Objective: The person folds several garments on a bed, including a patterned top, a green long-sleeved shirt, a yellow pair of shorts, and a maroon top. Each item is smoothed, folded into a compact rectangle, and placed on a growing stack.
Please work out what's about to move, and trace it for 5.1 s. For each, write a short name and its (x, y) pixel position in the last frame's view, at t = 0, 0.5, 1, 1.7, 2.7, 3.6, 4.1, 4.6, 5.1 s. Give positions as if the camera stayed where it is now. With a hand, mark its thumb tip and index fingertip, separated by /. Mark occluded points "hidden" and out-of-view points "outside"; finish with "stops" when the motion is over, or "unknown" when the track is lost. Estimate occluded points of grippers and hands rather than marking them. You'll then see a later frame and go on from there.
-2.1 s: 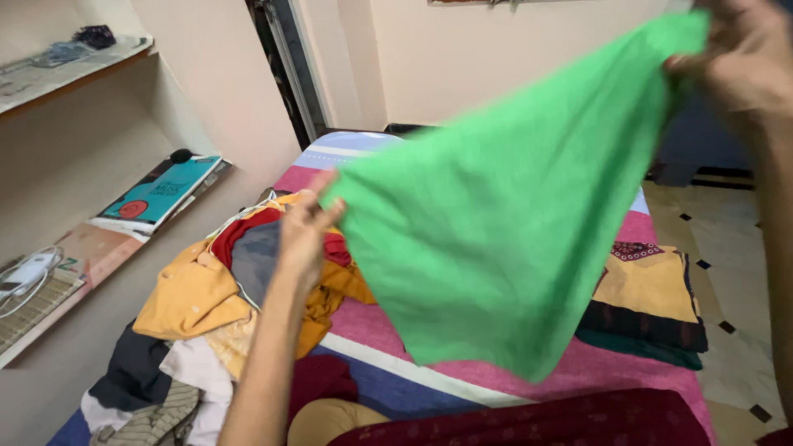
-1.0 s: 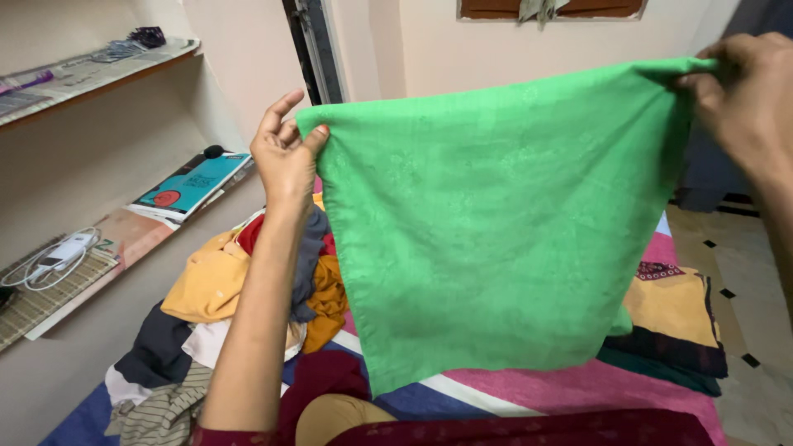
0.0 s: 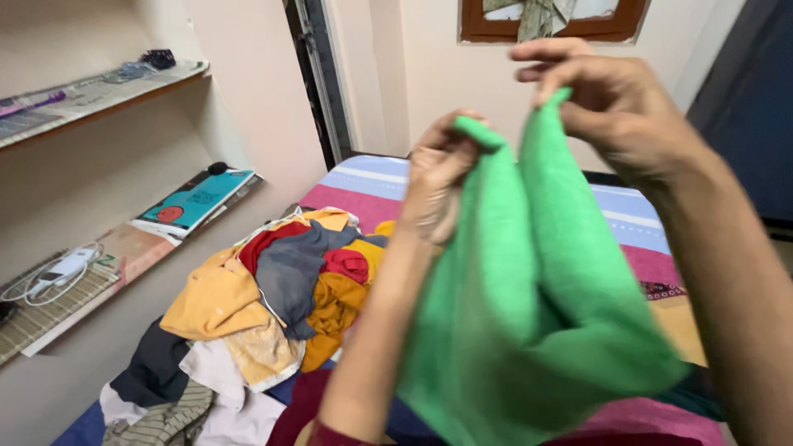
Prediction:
green garment: (520, 297) (546, 286) (459, 232) (503, 269) (544, 254) (548, 243) (552, 235) (578, 250) (477, 223)
left hand: (468, 143)/(465, 119) (491, 165)/(493, 149) (421, 127)/(415, 110) (486, 183)/(485, 166) (443, 260)/(441, 252) (461, 334)/(472, 321) (466, 332)/(455, 319) (456, 342)/(463, 324) (386, 264)/(390, 247)
right hand: (548, 119)/(545, 113) (516, 139)/(498, 133) (515, 209)/(526, 182) (472, 186)/(494, 138) (498, 144)/(555, 133) (521, 101)/(551, 92) (584, 108)/(612, 99) (620, 104)/(639, 91) (634, 215)/(632, 210)

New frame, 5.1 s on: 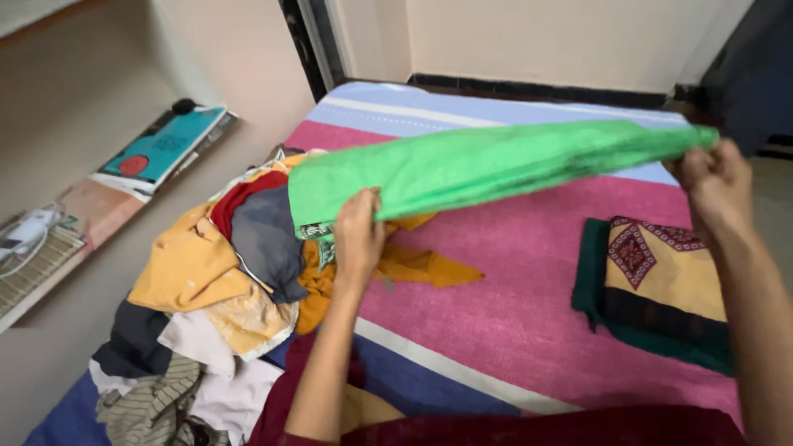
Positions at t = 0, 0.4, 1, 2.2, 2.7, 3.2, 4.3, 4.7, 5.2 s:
green garment: (483, 165) (516, 285) (526, 284) (527, 283) (529, 278) (521, 289) (451, 276) (447, 286) (447, 290)
left hand: (371, 219)/(374, 199) (438, 337)/(446, 314) (443, 341)/(450, 325) (339, 233)/(345, 236) (459, 260)/(451, 250) (508, 315)/(493, 282) (414, 271)/(412, 255) (423, 294)/(415, 270) (432, 291)/(417, 273)
right hand: (688, 148)/(685, 141) (658, 303)/(646, 292) (659, 286)/(676, 284) (478, 309)/(490, 281) (488, 310)/(498, 282) (628, 291)/(657, 289) (473, 305)/(481, 282) (453, 318)/(465, 277) (461, 311)/(469, 278)

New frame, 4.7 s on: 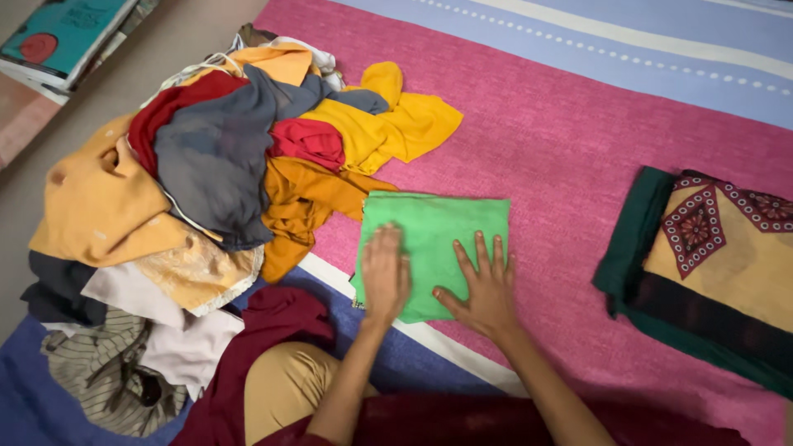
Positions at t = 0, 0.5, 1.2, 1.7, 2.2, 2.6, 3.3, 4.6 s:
green garment: (434, 251) (435, 252) (434, 264) (658, 216) (749, 250) (756, 248) (755, 251) (732, 238)
left hand: (404, 257)/(396, 228) (418, 250)/(401, 225) (398, 267)/(372, 237) (580, 217)/(567, 165) (651, 257)/(670, 231) (652, 262)/(669, 233) (649, 266)/(667, 240) (246, 275)/(217, 259)
right hand: (437, 293)/(457, 243) (449, 281)/(464, 241) (475, 286)/(496, 241) (724, 269)/outside (788, 301)/outside outside outside (372, 279)/(378, 238)

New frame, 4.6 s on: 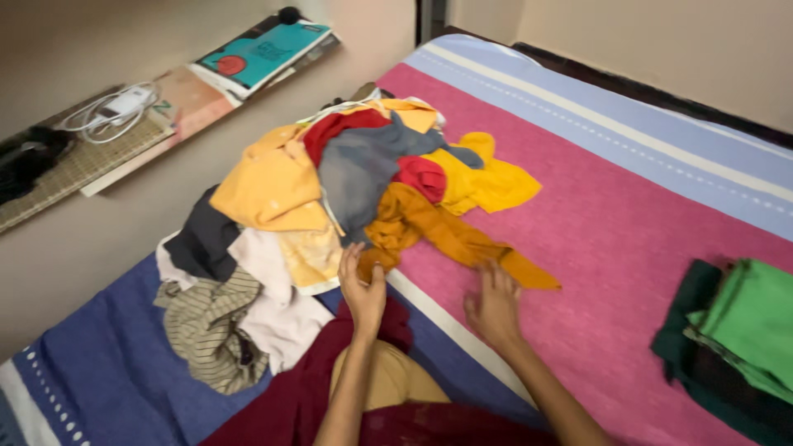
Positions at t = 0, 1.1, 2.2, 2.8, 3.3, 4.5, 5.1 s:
pale yellow-orange garment: (275, 192) (354, 204) (595, 323) (565, 309) (618, 298) (717, 238) (637, 294)
left hand: (376, 265)/(359, 246) (429, 261)/(432, 246) (555, 321)/(557, 316) (496, 276)/(490, 280) (554, 292)/(553, 277) (435, 77)/(438, 74) (488, 145)/(465, 85)
right hand: (468, 297)/(482, 263) (435, 217)/(431, 209) (647, 332)/(670, 329) (581, 331)/(586, 325) (577, 320)/(587, 294) outside outside

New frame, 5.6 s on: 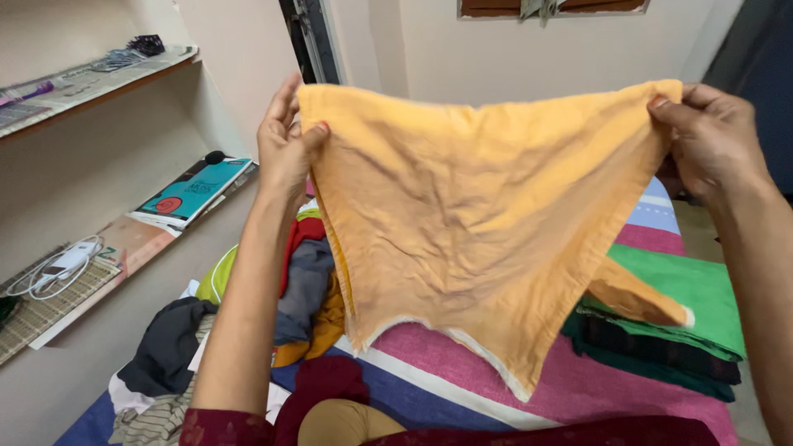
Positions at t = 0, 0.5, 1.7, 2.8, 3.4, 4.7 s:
pale yellow-orange garment: (471, 217) (473, 229) (471, 220) (466, 220) (508, 271) (448, 237)
left hand: (325, 126)/(296, 71) (308, 134)/(301, 126) (309, 123)/(297, 91) (296, 137)/(273, 110) (465, 156)/(448, 112) (399, 133)/(400, 134)
right hand: (657, 98)/(653, 93) (624, 102)/(628, 105) (657, 62)/(659, 58) (652, 90)/(646, 87) (495, 135)/(487, 128) (534, 201)/(547, 187)

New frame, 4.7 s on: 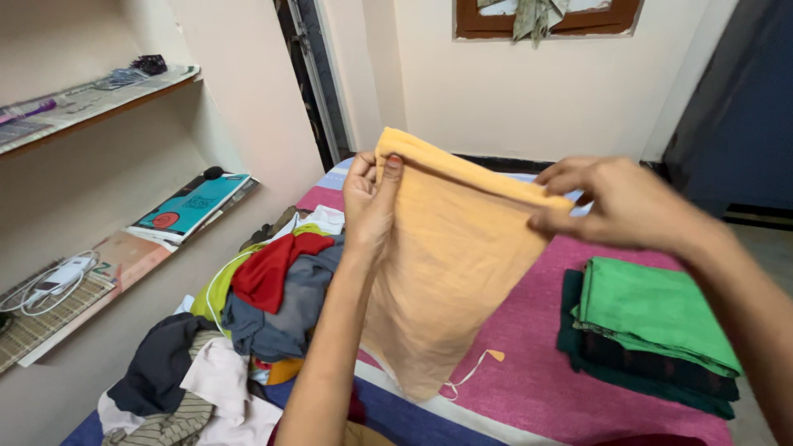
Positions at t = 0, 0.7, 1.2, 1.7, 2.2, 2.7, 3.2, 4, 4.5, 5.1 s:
pale yellow-orange garment: (446, 260) (525, 295) (551, 266) (541, 245) (566, 267) (555, 243) (552, 242) (535, 250) (538, 264) (529, 257)
left hand: (395, 156)/(396, 157) (474, 224)/(482, 202) (456, 277)/(459, 280) (450, 307)/(451, 284) (488, 330)/(483, 320) (462, 322)/(459, 315) (474, 330)/(452, 314) (473, 324)/(457, 306) (481, 336)/(474, 335) (470, 324)/(464, 320)
right hand: (532, 224)/(544, 209) (477, 220)/(536, 201) (503, 171)/(575, 153) (518, 133)/(591, 131) (526, 135)/(589, 136) (547, 134)/(599, 135) (541, 133)/(602, 136) (508, 140)/(577, 143) (495, 154)/(555, 153) (516, 165)/(574, 145)

